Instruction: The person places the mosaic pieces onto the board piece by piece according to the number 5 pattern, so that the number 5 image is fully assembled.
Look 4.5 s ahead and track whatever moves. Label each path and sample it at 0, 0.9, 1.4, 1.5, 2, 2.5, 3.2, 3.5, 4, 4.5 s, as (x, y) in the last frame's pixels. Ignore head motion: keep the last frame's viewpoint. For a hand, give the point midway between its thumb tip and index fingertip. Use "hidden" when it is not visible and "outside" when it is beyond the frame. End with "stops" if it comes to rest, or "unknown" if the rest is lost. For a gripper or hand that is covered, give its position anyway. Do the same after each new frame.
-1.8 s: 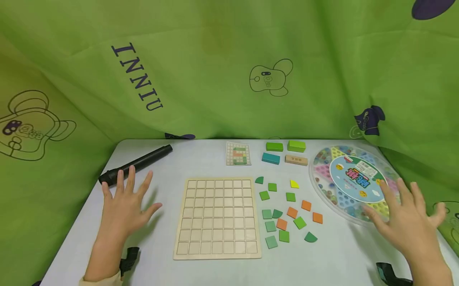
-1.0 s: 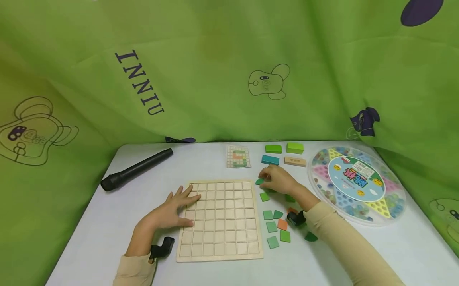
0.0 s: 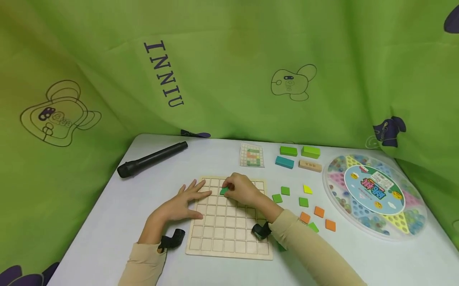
orange square tile: (319, 212) (319, 212) hidden hidden hidden (318, 210) (246, 192) (224, 196) (221, 201) (222, 200)
right hand: (222, 193) (232, 189) (281, 191) (286, 190) (307, 198) (319, 212) (245, 194) (222, 197) (219, 202) (275, 203)

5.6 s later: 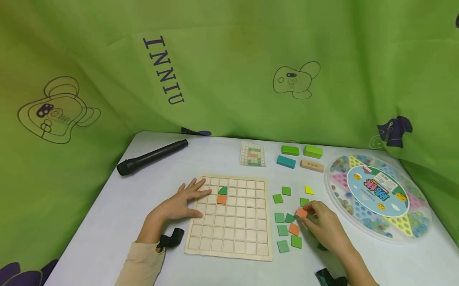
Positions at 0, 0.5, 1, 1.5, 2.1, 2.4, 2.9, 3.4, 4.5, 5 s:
orange square tile: (301, 213) (230, 206) (220, 209) stops
orange square tile: (294, 230) (294, 230) (294, 230) (294, 230) (294, 230) (295, 229) (295, 225) (242, 206) (231, 210) (231, 210)
right hand: (300, 215) (231, 208) (218, 212) (237, 209) (296, 228) (294, 230) (291, 228) (240, 209) (313, 217) (331, 226)

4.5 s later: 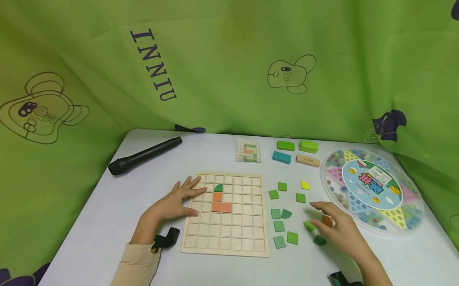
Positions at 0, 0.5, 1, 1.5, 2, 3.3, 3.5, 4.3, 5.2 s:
orange square tile: (327, 221) (327, 220) (260, 214) (237, 208) stops
green square tile: (282, 187) (282, 187) (282, 187) (282, 187) hidden (228, 189) stops
green square tile: (273, 195) (273, 195) (273, 195) (273, 195) (273, 195) hidden hidden (264, 189) (237, 189)
right hand: (309, 213) (326, 221) (261, 216) (236, 211) (263, 195) (227, 190) (229, 189) (265, 192) (260, 185)

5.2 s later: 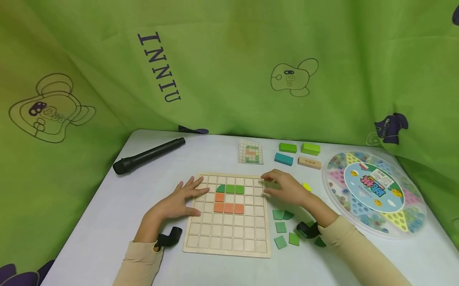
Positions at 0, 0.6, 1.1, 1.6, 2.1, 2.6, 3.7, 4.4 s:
green square tile: hidden (301, 198) (252, 190) stops
yellow quarter-circle tile: (307, 187) (307, 187) (307, 187) (307, 187) (305, 186) (283, 194) (247, 210) (249, 209)
right hand: (263, 186) (300, 199) (252, 191) (249, 190) (306, 185) (286, 194) (248, 210) (287, 212)

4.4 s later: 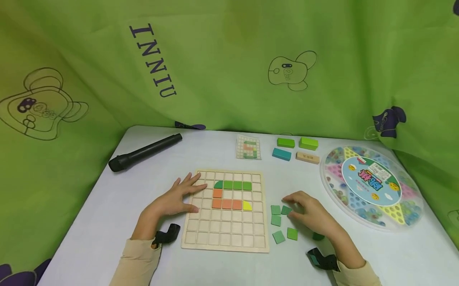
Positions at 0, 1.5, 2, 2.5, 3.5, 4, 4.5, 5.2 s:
mint green square tile: (275, 210) (249, 215) stops
mint green square tile: (276, 220) hidden hidden (276, 220) (247, 228) stops
teal quarter-circle tile: (285, 210) (285, 210) (285, 210) (285, 210) (285, 210) (285, 210) (288, 210) (263, 233)
right hand: (286, 208) (249, 217) (255, 216) (276, 223) (247, 231) (249, 228) (292, 212) (263, 232)

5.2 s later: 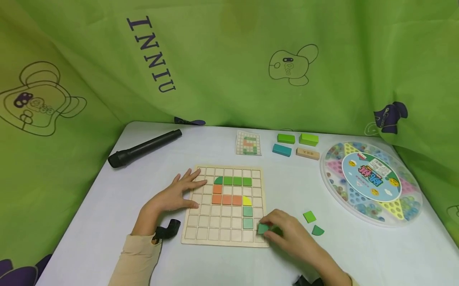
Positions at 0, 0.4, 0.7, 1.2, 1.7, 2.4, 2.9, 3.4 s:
teal quarter-circle tile: (263, 229) (248, 236) stops
green square tile: (293, 228) (293, 228) (293, 228) (291, 228) (290, 228) (237, 235) stops
right hand: (263, 228) (247, 238) (246, 238) (272, 232) (288, 232) (236, 238) (253, 235) (272, 234)

